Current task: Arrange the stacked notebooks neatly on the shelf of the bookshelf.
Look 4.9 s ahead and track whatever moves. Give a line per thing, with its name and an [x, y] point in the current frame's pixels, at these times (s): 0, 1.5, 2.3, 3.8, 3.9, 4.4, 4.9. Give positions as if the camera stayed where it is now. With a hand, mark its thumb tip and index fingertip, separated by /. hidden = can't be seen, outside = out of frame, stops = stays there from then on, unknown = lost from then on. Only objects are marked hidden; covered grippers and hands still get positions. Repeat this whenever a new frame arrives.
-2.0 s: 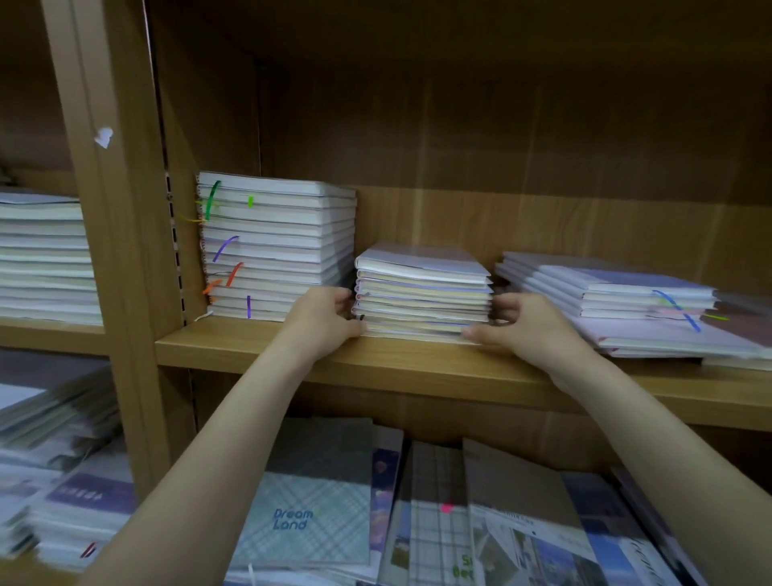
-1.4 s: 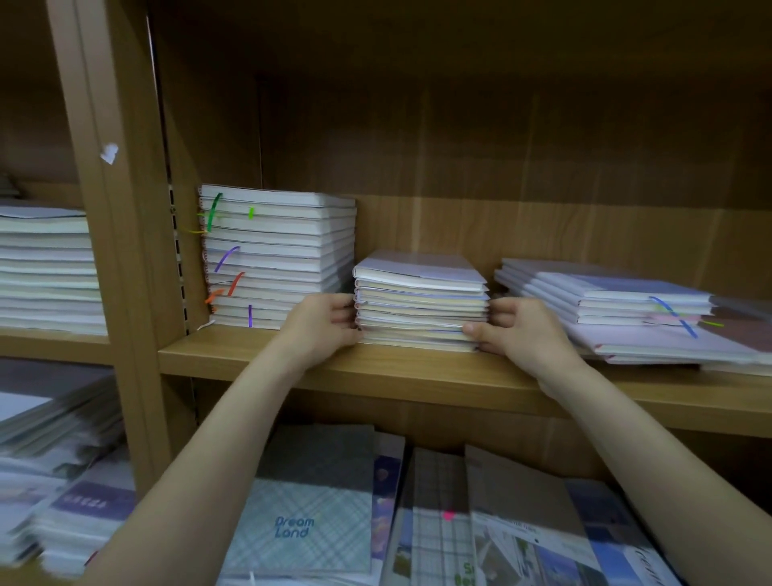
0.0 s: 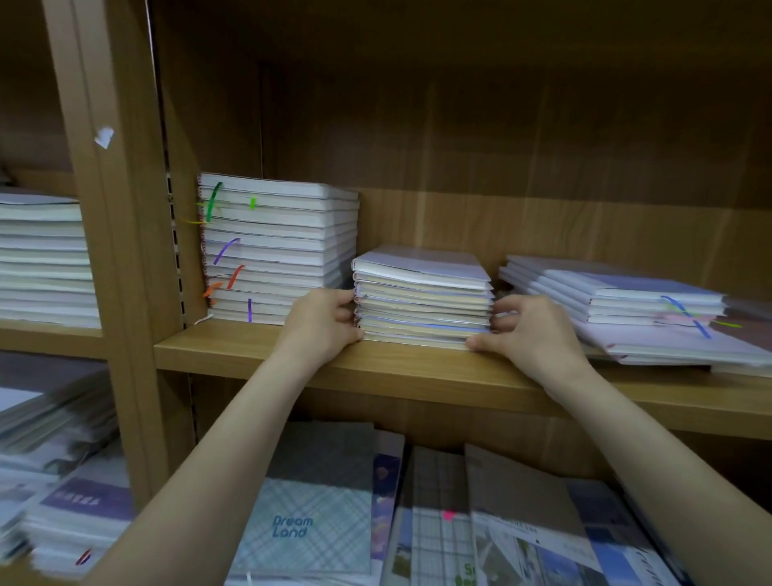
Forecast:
left hand: [360, 332]/[369, 296] [372, 330]/[371, 281] [356, 308]/[363, 289] [378, 293]/[361, 241] [377, 294]/[362, 246] [361, 324]/[381, 281] [349, 340]/[366, 284]
right hand: [463, 341]/[481, 303] [456, 344]/[485, 276] [454, 337]/[481, 279] [461, 291]/[483, 253] [460, 292]/[480, 258] [443, 342]/[478, 281] [450, 342]/[493, 248]

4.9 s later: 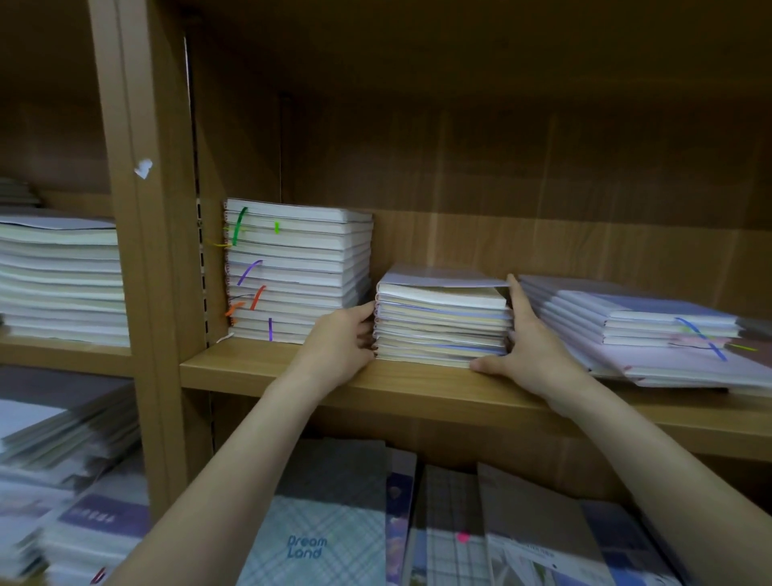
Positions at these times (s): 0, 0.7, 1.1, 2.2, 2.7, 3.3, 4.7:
left hand: [367, 359]/[383, 304] [372, 353]/[383, 308] [380, 348]/[388, 305] [393, 329]/[382, 267] [349, 354]/[363, 311] [371, 347]/[369, 333] [369, 342]/[374, 277]
right hand: [466, 362]/[507, 270] [462, 361]/[481, 281] [469, 364]/[482, 284] [470, 298]/[479, 265] [461, 349]/[489, 281] [474, 359]/[488, 332] [460, 361]/[479, 263]

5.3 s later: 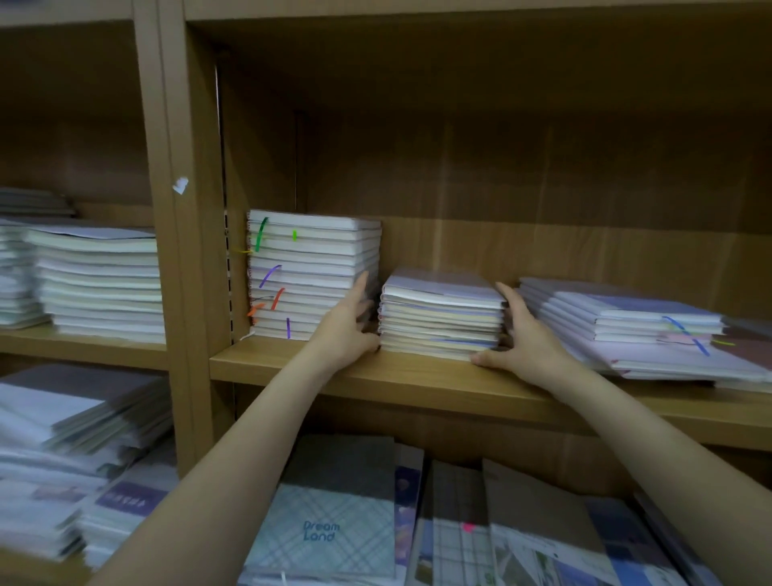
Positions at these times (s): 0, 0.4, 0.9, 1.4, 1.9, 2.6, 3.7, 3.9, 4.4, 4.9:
left hand: [379, 341]/[364, 268] [383, 348]/[379, 278] [383, 343]/[380, 276] [383, 324]/[391, 269] [372, 341]/[381, 311] [383, 340]/[387, 295] [403, 346]/[405, 280] [401, 347]/[401, 284] [408, 346]/[389, 272] [386, 303]/[392, 273]
right hand: [469, 354]/[491, 278] [455, 342]/[490, 278] [450, 329]/[492, 278] [465, 309]/[461, 279] [486, 351]/[496, 284] [465, 359]/[484, 307] [486, 275]/[478, 283] [487, 275]/[471, 283] [502, 270]/[482, 284] [499, 293]/[494, 280]

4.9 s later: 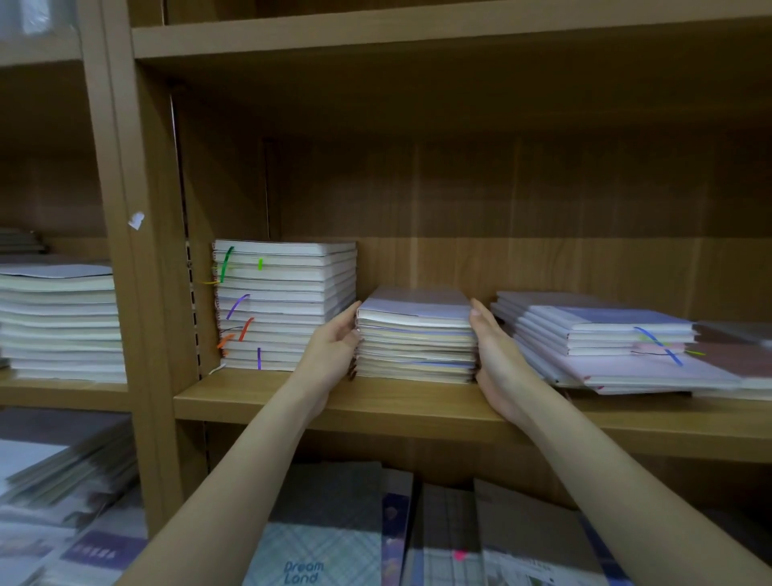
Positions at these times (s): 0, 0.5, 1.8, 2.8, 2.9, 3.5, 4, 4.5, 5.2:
left hand: [357, 328]/[363, 296] [353, 337]/[354, 294] [341, 297]/[362, 306] [355, 311]/[377, 326] [355, 321]/[375, 328] [358, 353]/[366, 347] [357, 367]/[366, 358] [356, 364]/[363, 347] [349, 377]/[369, 346]
right hand: [471, 311]/[467, 298] [470, 311]/[475, 300] [472, 284]/[440, 305] [468, 299]/[461, 294] [469, 302]/[456, 301] [444, 361]/[463, 326] [440, 371]/[456, 340] [435, 376]/[456, 336] [434, 376]/[448, 346]

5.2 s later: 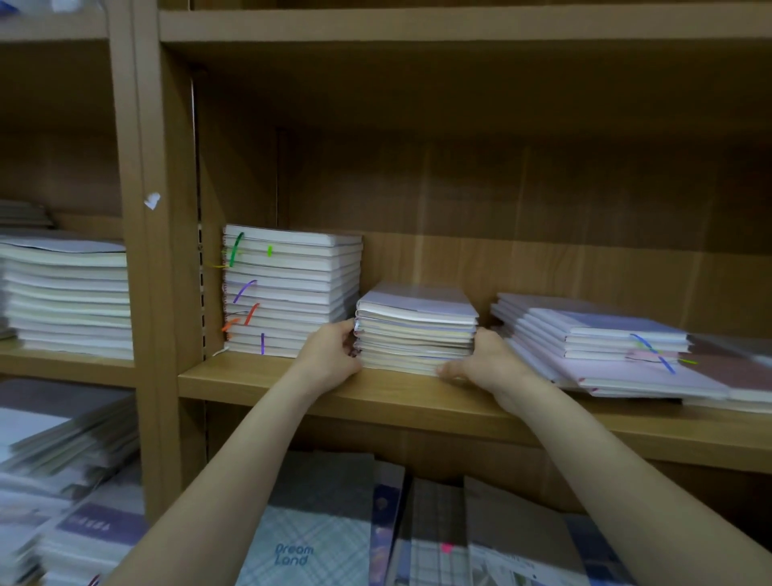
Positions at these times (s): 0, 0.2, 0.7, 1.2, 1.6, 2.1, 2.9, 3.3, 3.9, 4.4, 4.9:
left hand: [350, 367]/[371, 338] [340, 372]/[368, 339] [337, 370]/[361, 342] [352, 370]/[368, 330] [368, 331]/[361, 307] [362, 350]/[369, 320] [365, 332]/[359, 315] [370, 341]/[355, 293] [371, 312]/[364, 291] [367, 310]/[380, 298] [343, 298]/[355, 329]
right hand: [433, 371]/[448, 343] [435, 374]/[445, 340] [432, 370]/[450, 335] [439, 373]/[455, 334] [441, 331]/[460, 296] [440, 361]/[466, 299] [446, 340]/[465, 300] [441, 354]/[468, 303] [460, 319]/[474, 299] [459, 303]/[473, 297] [445, 351]/[459, 301]

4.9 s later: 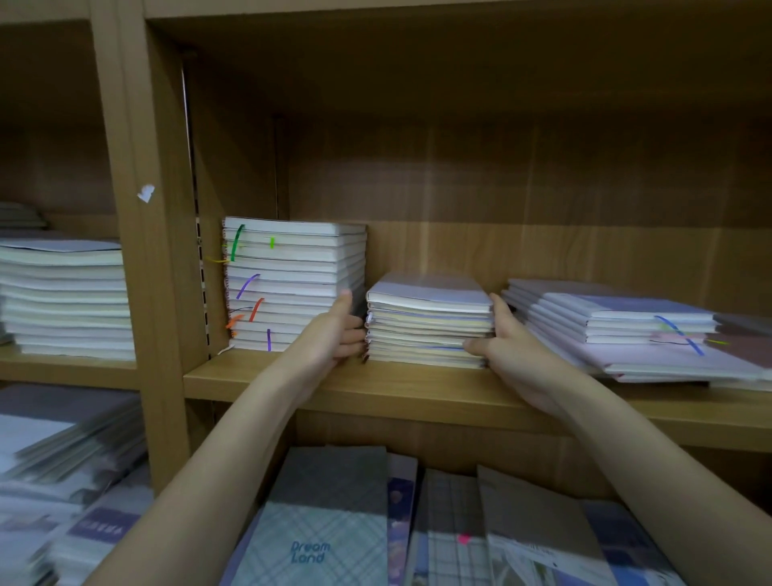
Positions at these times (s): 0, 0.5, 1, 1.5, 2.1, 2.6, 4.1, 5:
left hand: [351, 288]/[364, 320] [368, 279]/[389, 290] [361, 274]/[375, 280] [374, 334]/[372, 283] [416, 332]/[442, 278] [416, 350]/[429, 301] [369, 358]/[369, 337] [360, 336]/[372, 305]
right hand: [459, 341]/[471, 288] [469, 273]/[473, 287] [484, 285]/[464, 284] [457, 339]/[462, 281] [483, 354]/[492, 306] [477, 352]/[487, 335] [462, 357]/[476, 342] [469, 335]/[486, 299]

